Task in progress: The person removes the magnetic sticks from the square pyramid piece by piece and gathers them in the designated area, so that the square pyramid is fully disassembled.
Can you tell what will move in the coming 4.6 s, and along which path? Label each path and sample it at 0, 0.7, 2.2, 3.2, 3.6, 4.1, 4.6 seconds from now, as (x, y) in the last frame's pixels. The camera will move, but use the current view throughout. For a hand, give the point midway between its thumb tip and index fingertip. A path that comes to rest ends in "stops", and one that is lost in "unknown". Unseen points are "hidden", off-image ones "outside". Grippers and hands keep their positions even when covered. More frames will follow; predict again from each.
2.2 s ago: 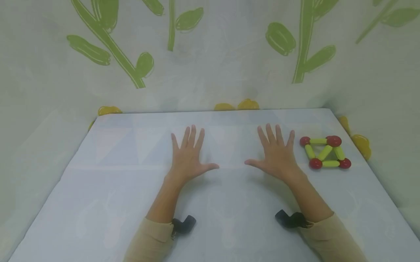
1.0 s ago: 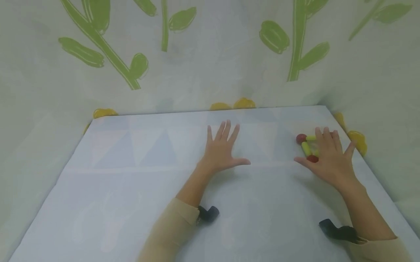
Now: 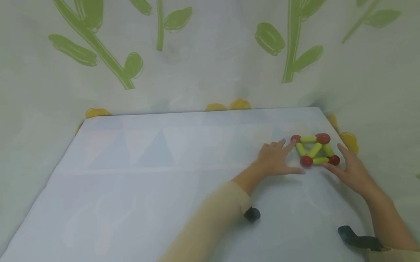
square magnetic base of red balls and yellow-green sticks: (315, 151) (310, 152) (279, 162) (257, 164) (242, 166) (232, 168) (221, 173)
red magnetic ball: (324, 138) (320, 140) (287, 147) (262, 149) (248, 152) (235, 155) (223, 160)
yellow-green magnetic stick: (315, 150) (311, 152) (279, 157) (254, 161) (241, 163) (228, 166) (216, 171)
yellow-green magnetic stick: (328, 151) (325, 152) (294, 159) (269, 161) (256, 163) (243, 166) (231, 172)
yellow-green magnetic stick: hidden hidden hidden hidden hidden (244, 153) (231, 158)
yellow-green magnetic stick: (308, 139) (306, 140) (275, 146) (252, 149) (238, 151) (227, 154) (214, 158)
left hand: (300, 155) (304, 164) (272, 169) (247, 173) (234, 175) (222, 179) (208, 185)
right hand: (332, 154) (330, 162) (297, 168) (271, 171) (259, 173) (247, 176) (235, 183)

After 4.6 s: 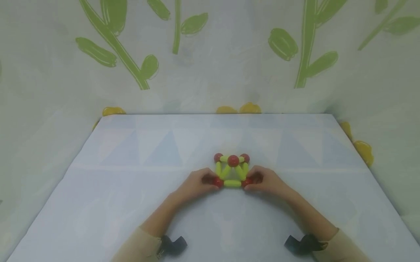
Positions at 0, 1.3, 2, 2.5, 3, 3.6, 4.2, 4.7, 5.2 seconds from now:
square magnetic base of red balls and yellow-green sticks: (232, 171) (231, 177) (231, 176) (233, 178) (233, 180) (231, 178) stops
red magnetic ball: (233, 161) (231, 164) (231, 163) (233, 165) (232, 167) (229, 163) (229, 161) (225, 154) (218, 145)
yellow-green magnetic stick: (225, 172) hidden hidden hidden hidden hidden hidden hidden (218, 156)
yellow-green magnetic stick: (240, 172) (240, 176) (245, 181) (236, 188) (220, 186) (219, 185) stops
yellow-green magnetic stick: (241, 159) (239, 163) (239, 163) (243, 169) (240, 178) (249, 182) stops
yellow-green magnetic stick: (224, 159) hidden hidden hidden (240, 164) (237, 163) (238, 162) (243, 154) (244, 154)
left hand: (217, 185) (233, 165) (232, 165) (233, 166) (233, 169) (229, 165) (230, 162) (224, 155) (220, 146)
right hand: (244, 185) (237, 178) (246, 177) (244, 172) (237, 182) (246, 184) (233, 164) (237, 158) (238, 160)

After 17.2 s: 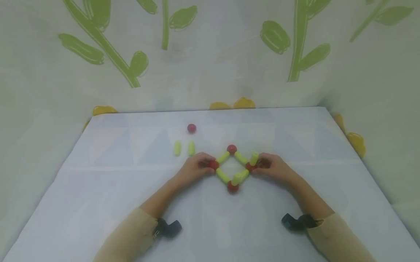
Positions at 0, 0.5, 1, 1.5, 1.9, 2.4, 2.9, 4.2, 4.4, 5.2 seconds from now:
yellow-green magnetic stick: (236, 179) (221, 171) (221, 168) (222, 167) (222, 167) (221, 165) (220, 162) (181, 150) (168, 148) (160, 148)
yellow-green magnetic stick: (254, 159) (251, 167) stops
left hand: (214, 166) (215, 152) (216, 151) (219, 171) (224, 171) (223, 169) (221, 167) (181, 151) (168, 149) (159, 149)
right hand: (252, 169) (249, 173) (250, 154) (242, 149) stops

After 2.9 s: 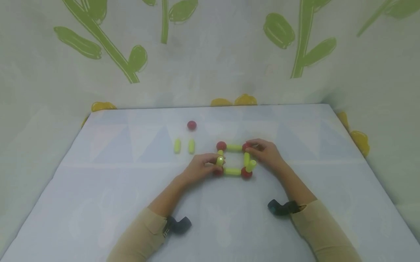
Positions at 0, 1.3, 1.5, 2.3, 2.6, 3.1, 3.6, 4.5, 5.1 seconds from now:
yellow-green magnetic stick: (220, 161) (180, 148) (168, 146) (159, 146) stops
yellow-green magnetic stick: (251, 165) (251, 165) (251, 165) (251, 165) (251, 165) (251, 165) (251, 165) (250, 162) (238, 154)
left hand: (222, 166) (181, 149) (168, 146) (158, 146) (159, 147) (178, 140) (221, 147) (252, 164) (241, 155)

